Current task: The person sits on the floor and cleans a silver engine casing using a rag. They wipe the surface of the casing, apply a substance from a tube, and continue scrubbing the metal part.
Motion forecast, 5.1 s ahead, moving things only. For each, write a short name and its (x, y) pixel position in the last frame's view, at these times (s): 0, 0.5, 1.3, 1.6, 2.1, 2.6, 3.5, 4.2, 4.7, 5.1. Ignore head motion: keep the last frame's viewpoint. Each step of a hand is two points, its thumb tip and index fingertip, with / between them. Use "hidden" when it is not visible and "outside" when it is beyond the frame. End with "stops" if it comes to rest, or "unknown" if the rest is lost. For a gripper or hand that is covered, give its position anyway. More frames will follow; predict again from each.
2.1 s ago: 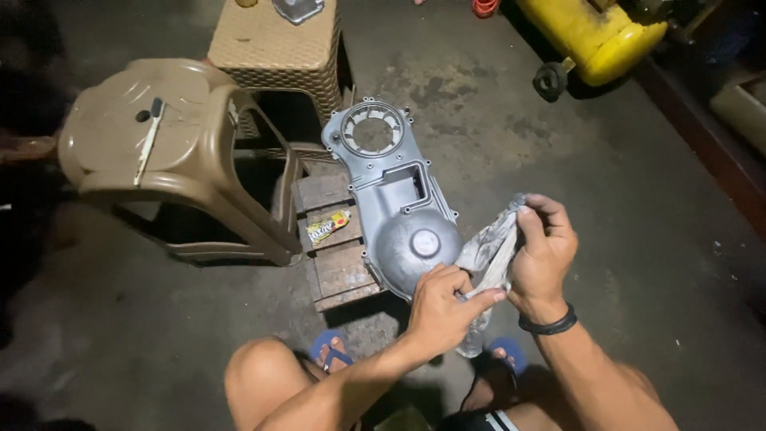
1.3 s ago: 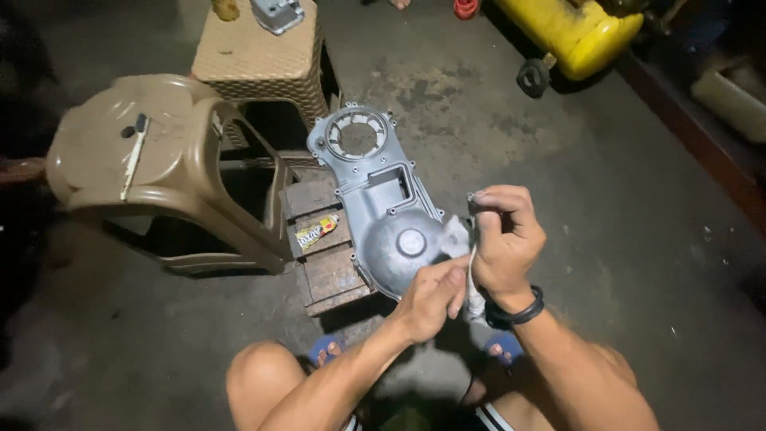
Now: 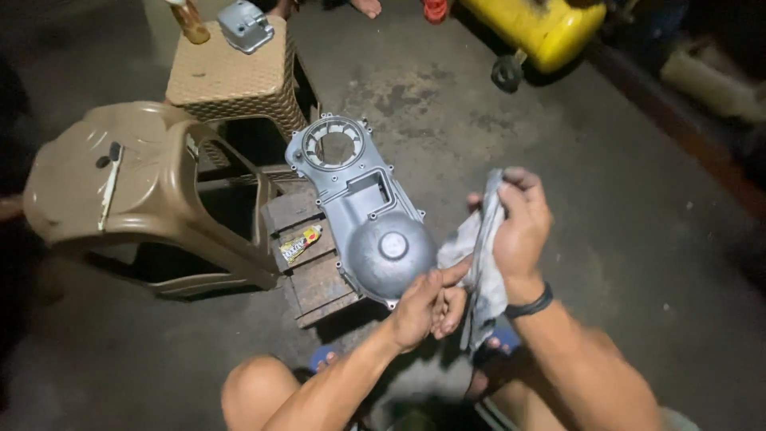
silver engine casing: (363, 208) (363, 208) (369, 217) (377, 206) (361, 162) (363, 255) (370, 285) (370, 284) (364, 283) (358, 286)
dirty gray-white rag: (481, 255) (568, 237) (568, 238) (561, 239) (600, 250) (562, 263) (501, 251) (377, 208) (370, 232) (371, 234)
left hand: (431, 265)/(473, 255) (401, 227)/(398, 201) (396, 187)/(416, 184) (395, 175)/(419, 177) (409, 108)/(430, 104) (329, 241)/(307, 221) (343, 263)/(323, 243) (345, 239)/(346, 234) (341, 237)/(347, 237) (333, 240)/(338, 240)
right hand: (504, 186)/(509, 177) (615, 186)/(617, 172) (607, 198)/(601, 186) (603, 198)/(599, 190) (651, 212)/(641, 198) (600, 211)/(595, 200) (510, 212)/(508, 198) (379, 210)/(378, 206) (370, 222)/(372, 222) (371, 228)/(366, 225)

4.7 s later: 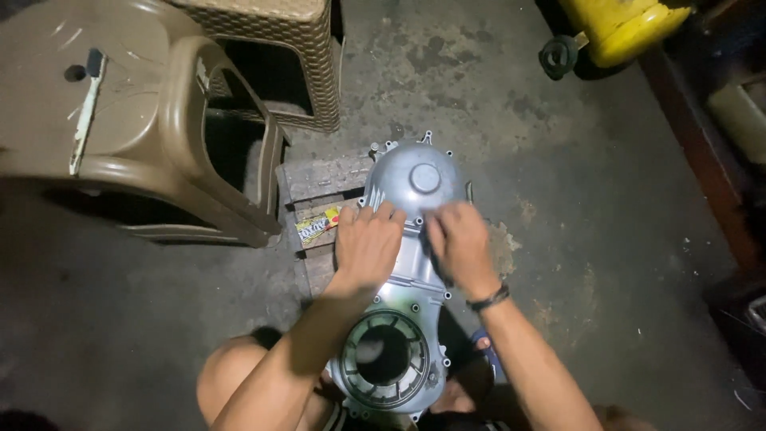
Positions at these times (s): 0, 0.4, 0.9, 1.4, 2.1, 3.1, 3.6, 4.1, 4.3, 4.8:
dirty gray-white rag: (427, 227) (426, 229) (422, 235) (445, 216) (482, 227) (463, 215) (456, 223) (467, 190) (481, 226) (449, 189)
left hand: (388, 226)/(394, 225) (378, 228)/(385, 229) (378, 229)/(386, 227) (382, 238)/(390, 237) (384, 238)/(390, 246) (392, 236)/(395, 247) stops
right hand: (429, 216)/(430, 216) (428, 222)/(422, 217) (427, 230)/(416, 221) (448, 219)/(445, 220) (443, 241)/(444, 242) (462, 216)/(463, 215) (448, 226)/(450, 226) (462, 188)/(465, 186) (436, 232)/(437, 231) (448, 190)/(454, 192)

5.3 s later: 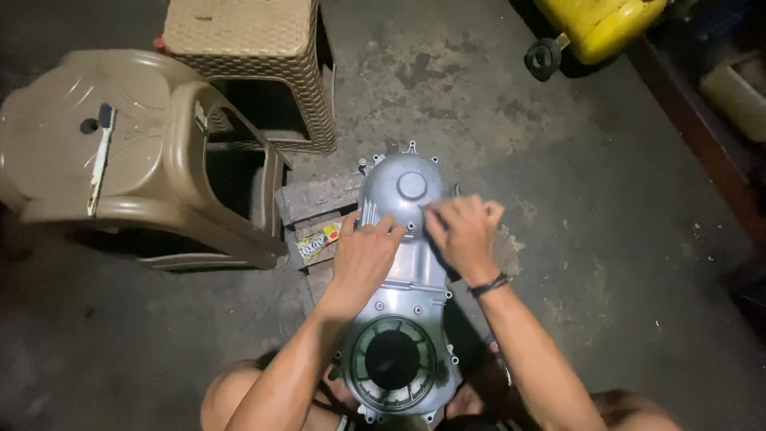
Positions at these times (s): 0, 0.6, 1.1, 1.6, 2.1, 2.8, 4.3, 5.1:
dirty gray-white rag: (426, 213) (425, 222) (427, 229) (430, 227) (432, 214) (428, 219) (430, 218) (438, 190)
left hand: (388, 235)/(391, 240) (390, 235)/(393, 241) (387, 237)/(392, 238) (388, 231)/(393, 238) (386, 238)/(394, 234) (387, 235)/(392, 234) (428, 242)/(403, 221) (428, 240)/(402, 220)
right hand: (426, 214)/(430, 213) (424, 219)/(424, 213) (431, 224)/(423, 215) (434, 224)/(427, 215) (432, 212)/(428, 208) (427, 220)/(429, 217) (430, 221)/(430, 217) (439, 194)/(436, 194)

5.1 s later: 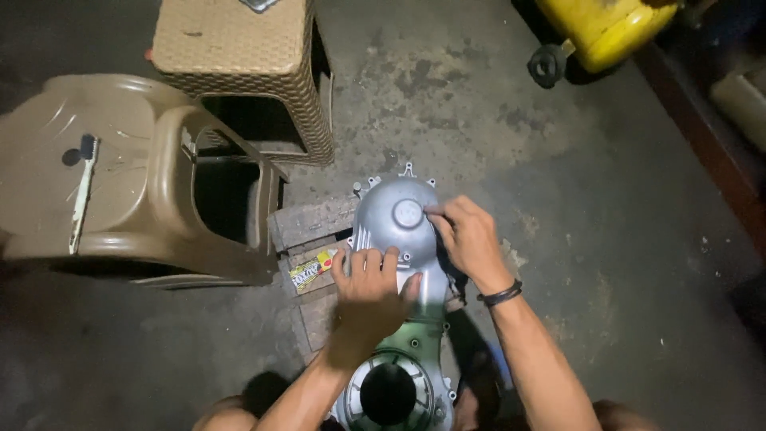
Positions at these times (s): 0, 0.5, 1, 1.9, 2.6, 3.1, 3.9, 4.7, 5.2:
dirty gray-white rag: (432, 213) (416, 190) (411, 186) (391, 178) (417, 194) (416, 181) (411, 178) (402, 168) (418, 174)
left hand: (421, 271)/(394, 248) (424, 271)/(391, 249) (421, 270)/(390, 251) (412, 279)/(394, 265) (415, 279)/(395, 275) (415, 278)/(393, 276) (414, 276)/(393, 273) (413, 271)/(392, 266) (414, 270)/(394, 265)
right hand: (433, 218)/(430, 217) (414, 190)/(412, 190) (413, 188)/(409, 187) (408, 198)/(394, 179) (409, 244)/(414, 203) (405, 217)/(416, 187) (411, 200)/(414, 180) (410, 180)/(410, 169) (436, 204)/(424, 181)

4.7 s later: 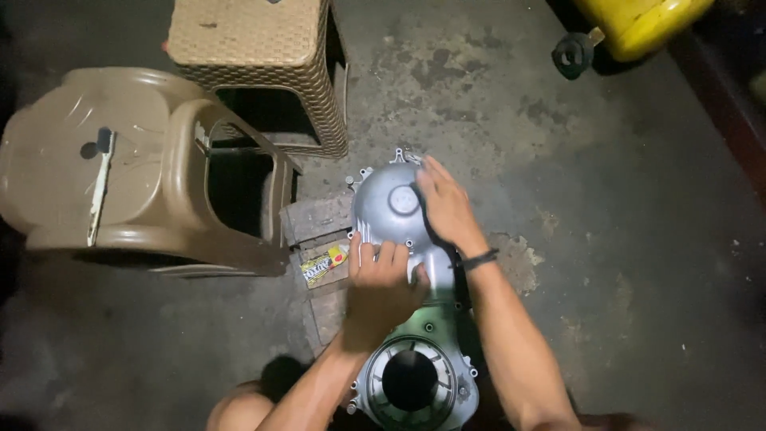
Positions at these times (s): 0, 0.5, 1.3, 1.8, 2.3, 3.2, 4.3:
dirty gray-white rag: (415, 160) (431, 168) (438, 182) (437, 186) (452, 195) (503, 200) (428, 216)
right hand: (423, 173)/(424, 161) (449, 199)/(437, 175) (460, 209)/(441, 191) (428, 214)/(438, 181) (462, 223)/(452, 216) (525, 208)/(525, 182) (425, 212)/(433, 219)

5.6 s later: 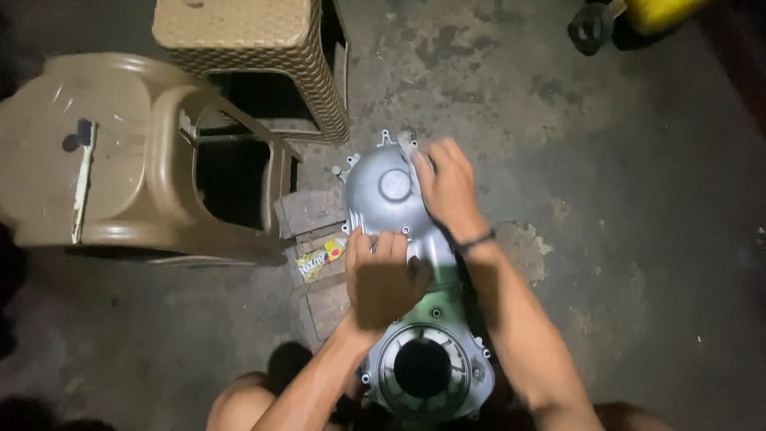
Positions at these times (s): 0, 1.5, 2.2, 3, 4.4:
silver engine casing: (410, 284) (413, 275) (412, 267) (412, 269) (414, 274)
dirty gray-white rag: (408, 147) (450, 176) (449, 177) (448, 190) (421, 234)
left hand: (417, 265)/(403, 250) (413, 248)/(403, 240) (414, 241)/(403, 234) (417, 244)/(404, 233) (409, 245)/(400, 235)
right hand: (414, 158)/(418, 161) (450, 187)/(451, 189) (448, 188)/(449, 189) (445, 199)/(451, 204) (427, 236)/(431, 239)

